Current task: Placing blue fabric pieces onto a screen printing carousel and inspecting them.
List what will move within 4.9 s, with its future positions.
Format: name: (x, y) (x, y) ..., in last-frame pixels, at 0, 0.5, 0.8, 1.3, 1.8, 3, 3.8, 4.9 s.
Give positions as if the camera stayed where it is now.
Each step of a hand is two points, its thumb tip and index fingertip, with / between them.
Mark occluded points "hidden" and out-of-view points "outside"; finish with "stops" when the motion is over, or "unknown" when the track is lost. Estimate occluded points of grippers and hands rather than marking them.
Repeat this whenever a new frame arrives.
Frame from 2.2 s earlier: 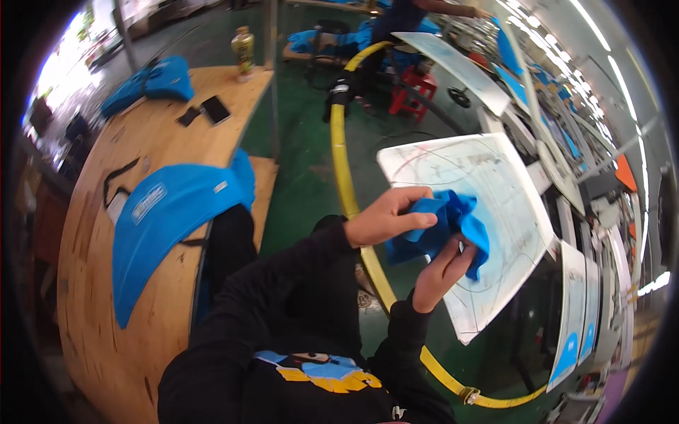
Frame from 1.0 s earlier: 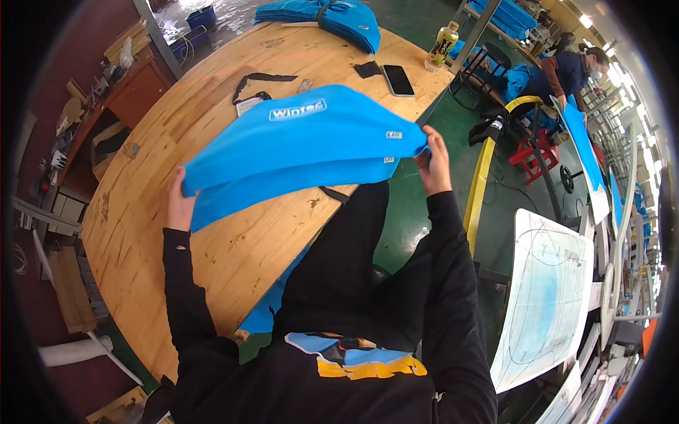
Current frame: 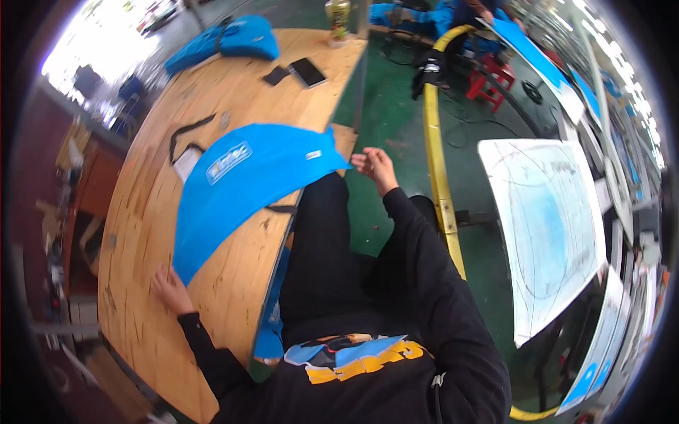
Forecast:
blue Wintec fabric piece: (581, 384) (581, 384) (581, 384) (581, 384) hidden (542, 273) (532, 232) (498, 206)
left hand: (171, 267)/(164, 264) (285, 194)/(289, 176) (288, 188)/(288, 166) (305, 197)/(305, 172) (306, 198)/(305, 173) (513, 222)/(530, 215) (508, 167)/(509, 157) (489, 223)/(490, 214)
right hand: (372, 151)/(365, 152) (376, 208)/(376, 205) (366, 222)/(366, 216) (376, 223)/(376, 219) (375, 224)/(377, 219) (563, 311)/(565, 306) (538, 311)/(541, 314) (524, 240)/(522, 234)

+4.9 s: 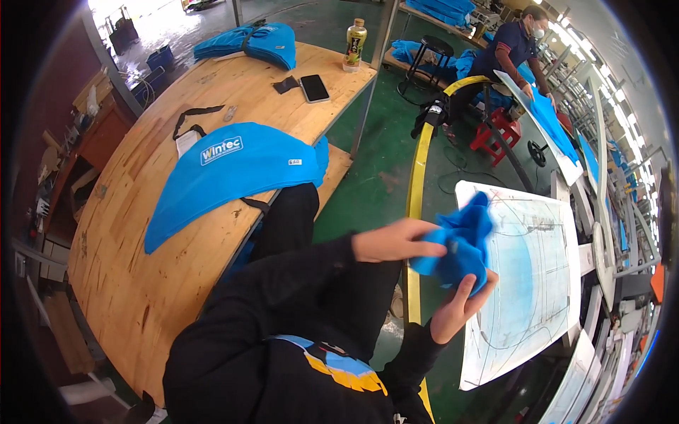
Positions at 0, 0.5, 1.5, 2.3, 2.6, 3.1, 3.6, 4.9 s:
blue Wintec fabric piece: (462, 244) (265, 222) (227, 170) stops
left hand: (440, 252)/(446, 245) (160, 211)/(174, 203) (149, 221)/(151, 226) (186, 217)/(184, 206) (272, 202)/(279, 191) (286, 213)/(294, 197) unknown
right hand: (476, 276)/(477, 270) (421, 184)/(416, 174) (326, 153)/(327, 156) (345, 222)/(346, 226) (331, 237)/(335, 236) stops

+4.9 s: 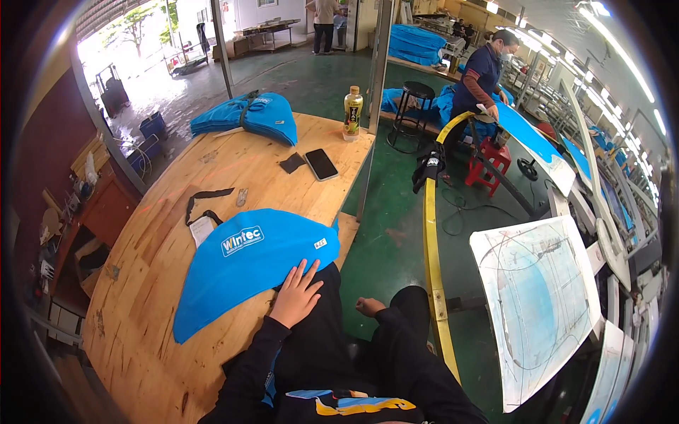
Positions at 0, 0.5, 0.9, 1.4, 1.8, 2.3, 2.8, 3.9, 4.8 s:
blue Wintec fabric piece: hidden hidden hidden hidden (581, 417) (581, 417) (534, 306) (535, 309) (370, 345)
left hand: (319, 296)/(320, 284) (318, 296)/(321, 283) (319, 296)/(320, 284) (317, 296)/(320, 284) (319, 291)/(331, 280) (485, 277)/(497, 269) (487, 265)/(494, 251) (530, 313)/(535, 299) (270, 323)/(273, 310)
right hand: (354, 307)/(357, 304) (354, 307)/(357, 304) (354, 307)/(356, 304) (353, 306)/(355, 304) (360, 288)/(360, 284) (482, 343)/(483, 333) (519, 390)/(533, 387) (539, 322)/(535, 317) (484, 312)/(474, 317)

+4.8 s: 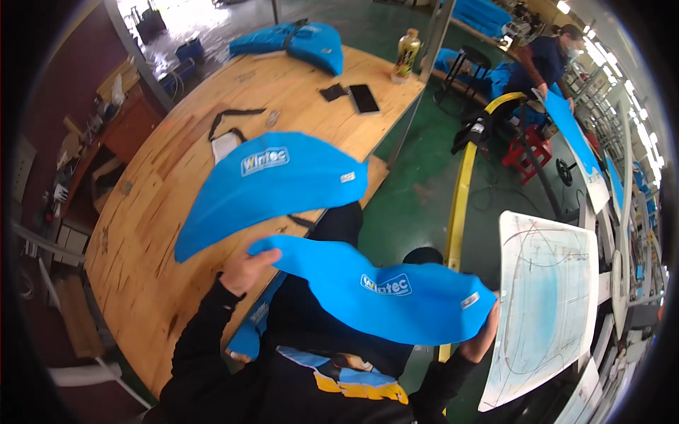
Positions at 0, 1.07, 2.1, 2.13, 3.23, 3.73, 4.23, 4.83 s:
blue Wintec fabric piece: (377, 297) (269, 177) (272, 184) stops
left hand: (278, 251)/(284, 238) (177, 230)/(181, 228) (198, 237)/(193, 223) (203, 235)/(198, 221) (223, 238)/(210, 218) (226, 240)/(207, 218) (225, 224)/(207, 210) (289, 162)/(277, 139)
right hand: (498, 295)/(486, 298) (385, 168)/(376, 168) (315, 172)/(312, 165) (299, 172)/(295, 166) (231, 160)/(233, 155) (285, 144)/(293, 128) (336, 166)/(345, 146) (412, 275)/(417, 260)

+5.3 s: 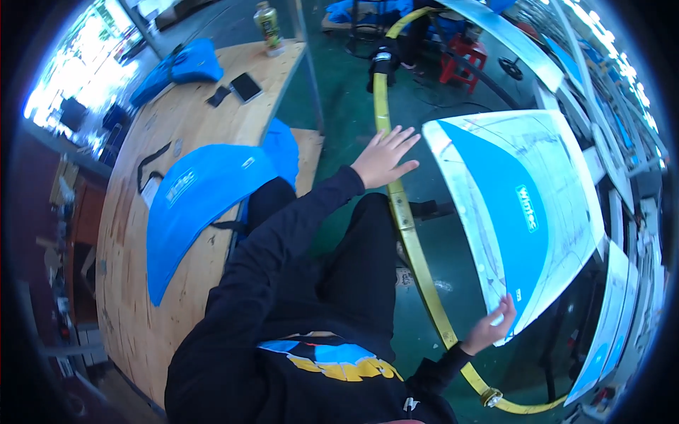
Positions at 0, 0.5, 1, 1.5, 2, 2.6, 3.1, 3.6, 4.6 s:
blue Wintec fabric piece: (513, 212) (520, 217) (524, 216) (528, 212) (449, 226) (247, 270) (169, 192) (188, 204) (195, 201)
left hand: (413, 165)/(416, 134) (459, 141)/(463, 131) (465, 147)/(464, 139) (506, 195)/(517, 184) (458, 201)/(478, 177) (146, 283)/(144, 252) (124, 274)/(118, 257) (143, 275)/(140, 262) (144, 272)/(145, 266)
right hand: (503, 305)/(505, 297) (513, 321)/(516, 325) (527, 304)/(525, 307) (528, 259)/(526, 260) (499, 241)/(498, 243) (420, 168)/(407, 154) (273, 118)/(264, 118) (283, 134)/(276, 136) (289, 138)/(281, 139)

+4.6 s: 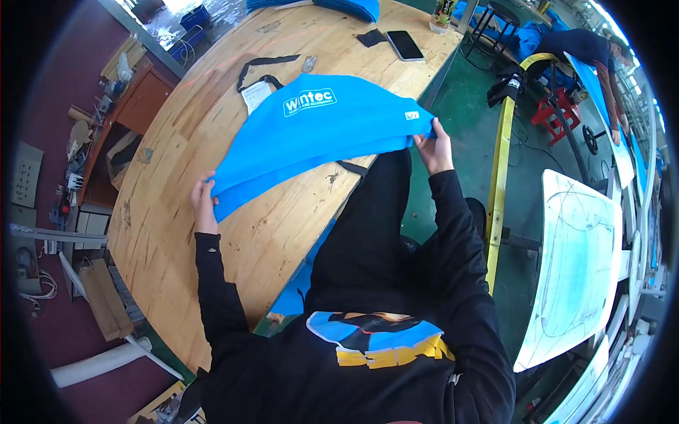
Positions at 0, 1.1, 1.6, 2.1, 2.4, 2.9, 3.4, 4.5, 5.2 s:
blue Wintec fabric piece: outside outside outside outside outside outside (552, 287) (550, 281) (387, 237)
left hand: (210, 179)/(213, 172) (226, 180)/(222, 169) (252, 181)/(246, 159) (257, 193)/(243, 170) (274, 168)/(254, 143) (514, 202)/(534, 179) (553, 224)/(563, 211) (559, 281)/(559, 280) (255, 179)/(273, 163)
right hand: (437, 117)/(428, 114) (450, 137)/(450, 133) (417, 179)/(427, 167) (403, 195)/(405, 190) (417, 184)/(419, 176) (535, 292)/(540, 283) (528, 360)/(536, 363) (572, 304)/(570, 302) (533, 224)/(523, 216)

